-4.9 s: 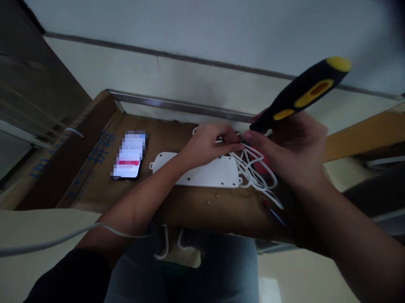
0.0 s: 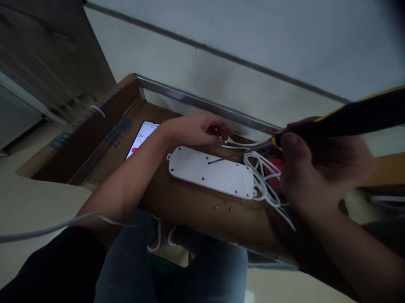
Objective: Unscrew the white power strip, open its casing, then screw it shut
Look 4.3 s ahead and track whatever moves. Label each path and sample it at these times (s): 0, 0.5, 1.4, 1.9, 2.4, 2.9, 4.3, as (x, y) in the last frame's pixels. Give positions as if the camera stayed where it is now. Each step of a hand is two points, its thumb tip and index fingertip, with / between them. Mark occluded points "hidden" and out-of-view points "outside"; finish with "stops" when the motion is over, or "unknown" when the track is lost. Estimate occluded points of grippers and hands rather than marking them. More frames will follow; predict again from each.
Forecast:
black and yellow screwdriver: (288, 137) (276, 123) (261, 108) (262, 115) (257, 115) stops
left hand: (223, 142)/(232, 137) (246, 146)/(245, 141) (238, 140)/(234, 143) (243, 148)/(231, 147) (239, 144)/(242, 149) (241, 147)/(227, 148) (226, 145)/(227, 143)
right hand: (277, 137)/(289, 127) (263, 126)/(273, 117) (239, 131)/(246, 108) (237, 130)/(260, 116) (244, 131)/(249, 98) (226, 134)/(261, 123) (225, 140)/(253, 115)

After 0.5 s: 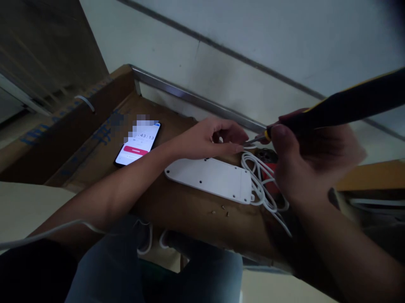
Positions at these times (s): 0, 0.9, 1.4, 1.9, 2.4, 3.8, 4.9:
black and yellow screwdriver: (285, 126) (269, 110) (270, 117) (264, 117) (262, 119) (264, 120) (257, 127)
left hand: (249, 150)/(247, 144) (241, 143)/(235, 146) (246, 151)/(233, 150) (243, 148)/(244, 153) (244, 151)/(228, 151) (227, 148)/(228, 146) (234, 155)/(222, 152)
right hand: (270, 130)/(281, 120) (244, 133)/(253, 109) (242, 132)/(268, 118) (250, 133)/(260, 97) (230, 136)/(268, 126) (227, 143)/(261, 116) (233, 137)/(251, 113)

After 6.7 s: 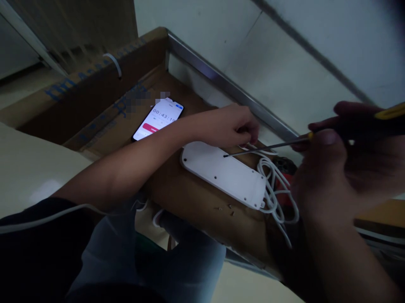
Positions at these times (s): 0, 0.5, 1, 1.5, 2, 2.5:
black and yellow screwdriver: (320, 134) (317, 133) (310, 125) (310, 131) (306, 118) (312, 131)
left hand: (242, 138)/(253, 147) (245, 142)/(254, 152) (265, 152)/(262, 149) (271, 158)/(260, 155) (275, 153)/(254, 143) (262, 157)/(257, 154)
right hand: (315, 137)/(350, 105) (313, 137)/(339, 106) (293, 141)/(327, 106) (282, 139)/(302, 116) (270, 149)/(312, 110) (302, 142)/(327, 100)

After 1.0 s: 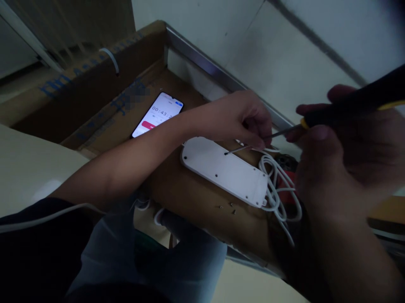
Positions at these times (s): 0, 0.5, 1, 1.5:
black and yellow screwdriver: (315, 120) (316, 126) (312, 111) (318, 126)
left hand: (267, 149)/(264, 146) (274, 155)/(262, 151) (277, 149)/(255, 140) (264, 153)/(259, 151)
right hand: (297, 136)/(334, 98) (285, 134)/(307, 109) (273, 145)/(318, 103) (307, 138)/(335, 92)

